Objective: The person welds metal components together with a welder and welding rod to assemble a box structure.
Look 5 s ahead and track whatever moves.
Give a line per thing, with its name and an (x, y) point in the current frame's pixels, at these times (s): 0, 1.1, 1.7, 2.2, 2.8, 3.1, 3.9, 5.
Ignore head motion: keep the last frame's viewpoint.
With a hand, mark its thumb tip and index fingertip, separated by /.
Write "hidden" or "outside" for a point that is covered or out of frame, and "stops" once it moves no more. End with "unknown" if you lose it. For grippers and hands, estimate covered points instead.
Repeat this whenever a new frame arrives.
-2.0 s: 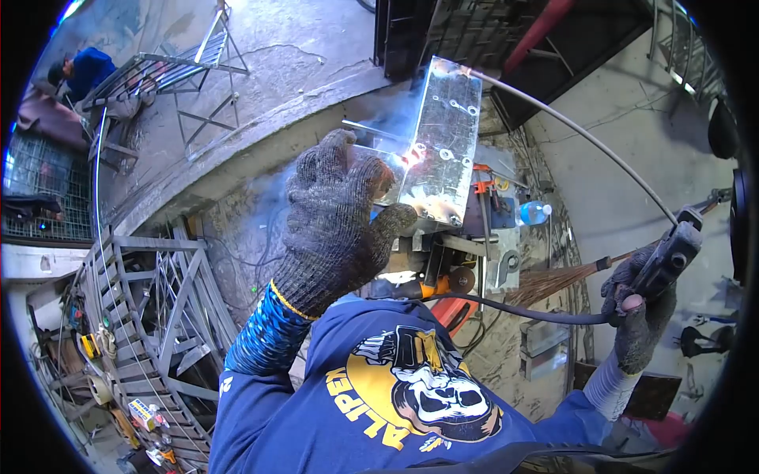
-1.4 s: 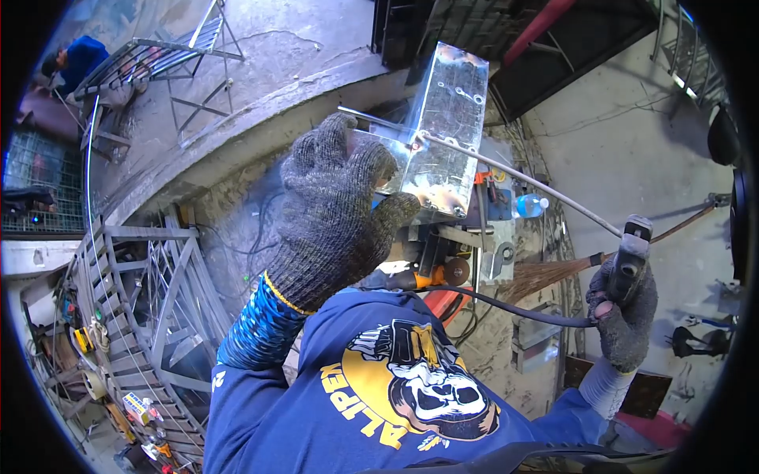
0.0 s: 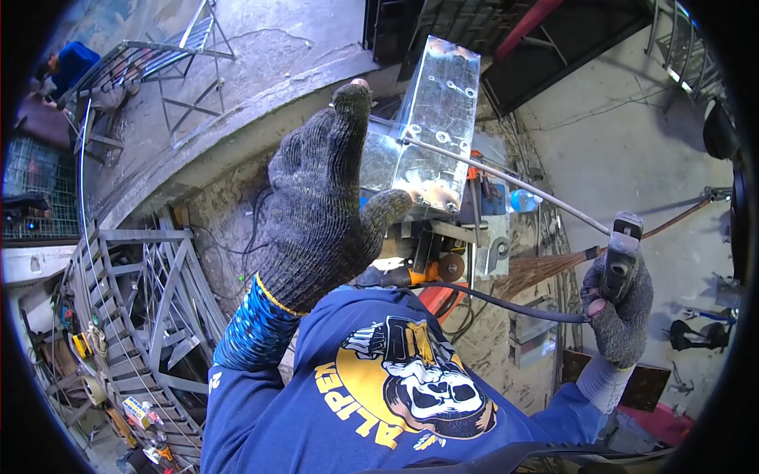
electrode holder with welding rod: (620, 258) (617, 258) (616, 256) (613, 254) (639, 254) (632, 259) (609, 269) (566, 344)
left hand: (392, 201)/(352, 91) (392, 201)/(354, 100) (389, 206)/(355, 105) (396, 204)/(362, 100) (386, 199)/(348, 95) (387, 195)/(354, 98) (268, 145)/(273, 85) (327, 151)/(324, 101)
right hand: (587, 305)/(606, 241) (587, 303)/(602, 265) (584, 305)/(600, 240) (589, 305)/(601, 249) (610, 289)/(611, 259) (603, 293)/(603, 262) (596, 283)/(584, 267) (542, 353)/(546, 331)

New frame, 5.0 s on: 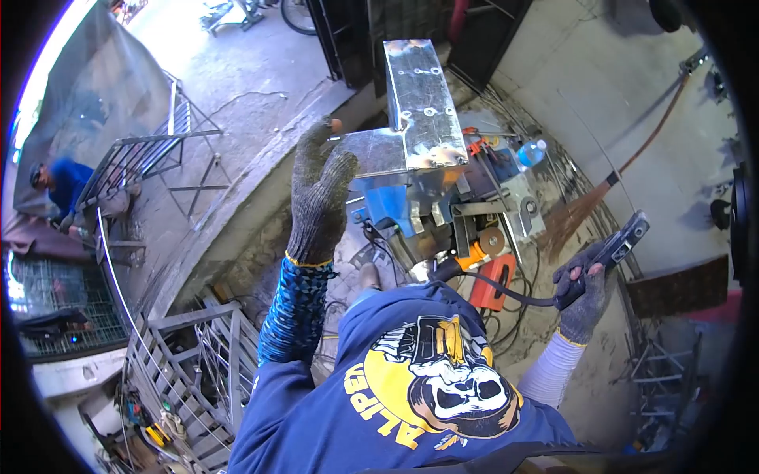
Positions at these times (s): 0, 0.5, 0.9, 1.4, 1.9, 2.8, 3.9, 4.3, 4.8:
electrode holder with welding rod: (614, 248) (608, 242) (602, 225) (588, 196) (598, 208) (615, 222) (619, 234) (613, 245) (601, 298)
left hand: (349, 160)/(331, 124) (344, 162)/(331, 128) (357, 172)/(338, 135) (368, 201)/(332, 152) (358, 203)/(333, 153) (364, 203)/(366, 177) (370, 195)/(357, 154) (383, 190)/(353, 144) (369, 188)/(343, 138)
right hand: (597, 264)/(593, 247) (592, 256)/(590, 243) (588, 237)/(583, 227) (558, 206)/(547, 195) (558, 216)/(548, 203) (587, 235)/(579, 218) (602, 256)/(594, 229) (594, 268)/(586, 241) (580, 323)/(573, 296)

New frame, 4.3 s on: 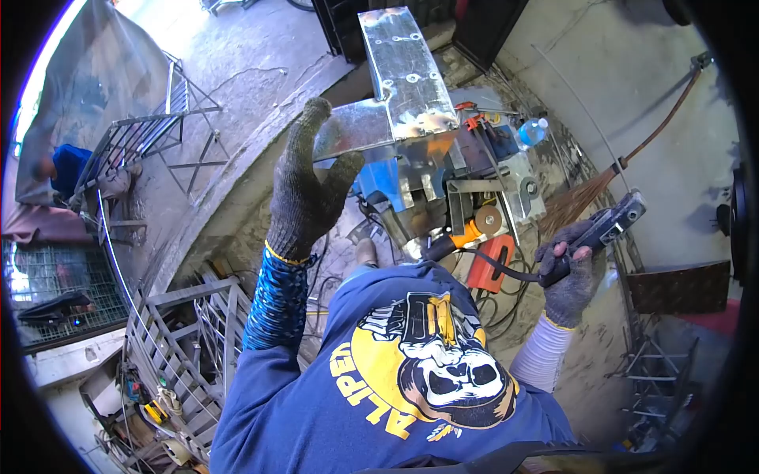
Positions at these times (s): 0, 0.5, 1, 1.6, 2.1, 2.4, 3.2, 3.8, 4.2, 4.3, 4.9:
shiny L-shaped sheet metal box: (406, 95) (406, 95) (404, 98) (413, 97) (416, 89) (411, 83) (401, 80) (402, 93) stops
electrode holder with welding rod: (607, 228) (590, 285) (594, 274) (513, 136) (530, 77) (580, 101) (605, 322) (601, 317) (601, 301) (600, 305) (599, 291)
left hand: (356, 157)/(324, 111) (341, 155)/(314, 105) (335, 157)/(305, 116) (345, 162)/(357, 153) (347, 114)/(358, 106) (331, 99)/(345, 95) (335, 135)/(339, 125) (336, 147)/(338, 134) stops
right hand: (584, 251)/(578, 221) (565, 310)/(561, 279) (560, 291)/(560, 270) (454, 151)/(474, 140) (467, 106)/(482, 109) (532, 114)/(539, 110) (569, 346)/(587, 294) (570, 342)/(576, 302) (564, 332)/(573, 293) (564, 332)/(571, 297) (561, 323)/(566, 290)

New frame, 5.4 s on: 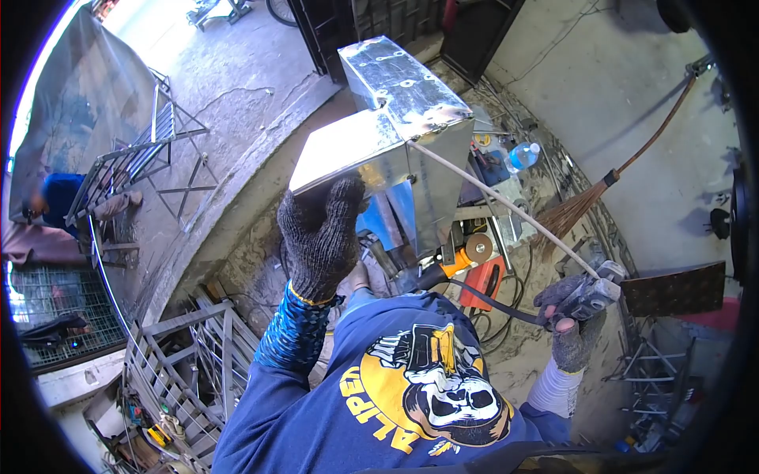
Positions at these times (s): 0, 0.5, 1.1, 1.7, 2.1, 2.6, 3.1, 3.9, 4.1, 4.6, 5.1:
left hand: (351, 185)/(345, 169) (349, 186)/(343, 170) (342, 203)/(336, 184) (348, 185)/(346, 172) (349, 189)/(346, 172) (352, 194)/(345, 176) stops
right hand: (561, 324)/(562, 295) (561, 324)/(562, 293) (558, 327)/(568, 287) (574, 322)/(570, 295) (569, 327)/(567, 300) (565, 327)/(564, 306) (559, 330)/(562, 312) (554, 326)/(560, 298) (556, 326)/(556, 300) (553, 327)/(558, 302) (556, 323)/(561, 291)

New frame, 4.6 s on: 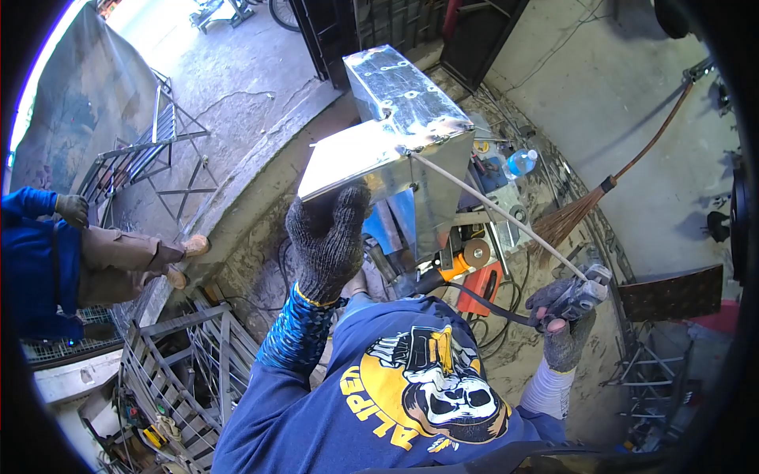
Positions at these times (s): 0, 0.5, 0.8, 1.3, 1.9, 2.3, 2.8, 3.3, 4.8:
shiny L-shaped sheet metal box: (404, 133) (405, 133) (405, 135) (405, 137) (426, 174) (413, 167) (412, 163) (410, 167) (401, 163)
electrode holder with welding rod: (581, 296) (580, 295) (580, 295) (605, 285) (540, 204) (518, 201) (500, 201) (613, 237) (619, 288)
left hand: (356, 194)/(347, 175) (354, 195)/(349, 176) (351, 198)/(350, 180) (350, 196)/(346, 186) (364, 221)/(366, 213) (369, 247)/(365, 221) (353, 248)/(342, 219) (359, 255)/(340, 220) (312, 235)/(314, 225)
right hand: (551, 326)/(556, 302) (554, 323)/(559, 291) (560, 312)/(565, 282) (580, 311)/(581, 276) (490, 219)/(496, 205) (461, 215)/(476, 213) (452, 215)/(464, 210) (598, 261)/(594, 234) (608, 316)/(601, 281)

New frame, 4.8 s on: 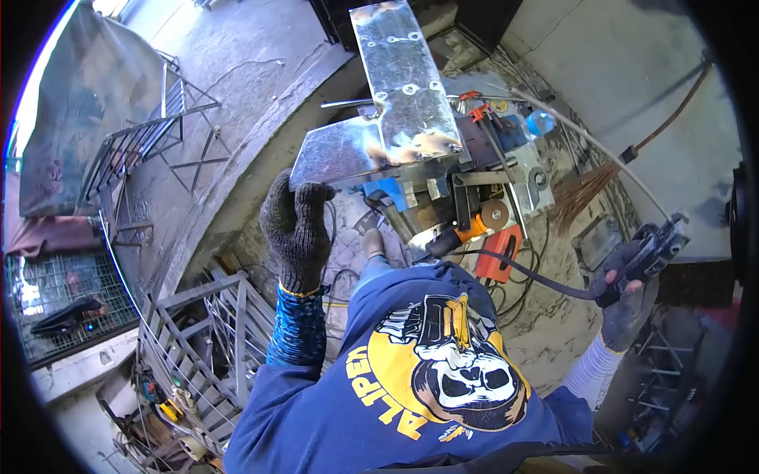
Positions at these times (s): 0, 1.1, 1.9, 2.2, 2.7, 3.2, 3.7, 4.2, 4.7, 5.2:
electrode holder with welding rod: (648, 255) (637, 240) (634, 220) (633, 217) (630, 214) (633, 213) (651, 222) (645, 218) (635, 217) (631, 216)
left hand: (305, 181)/(309, 172) (317, 188)/(299, 186) (318, 195)/(299, 180) (319, 196)/(305, 180) unknown
right hand: (635, 286)/(628, 245) (619, 275)/(612, 235) (615, 265)/(612, 224) (615, 261)/(612, 222) (612, 259)/(611, 220) (630, 242)/(619, 211) (642, 257)/(625, 217) (632, 259)/(621, 218) (617, 259)/(614, 225) (613, 257)/(612, 219)

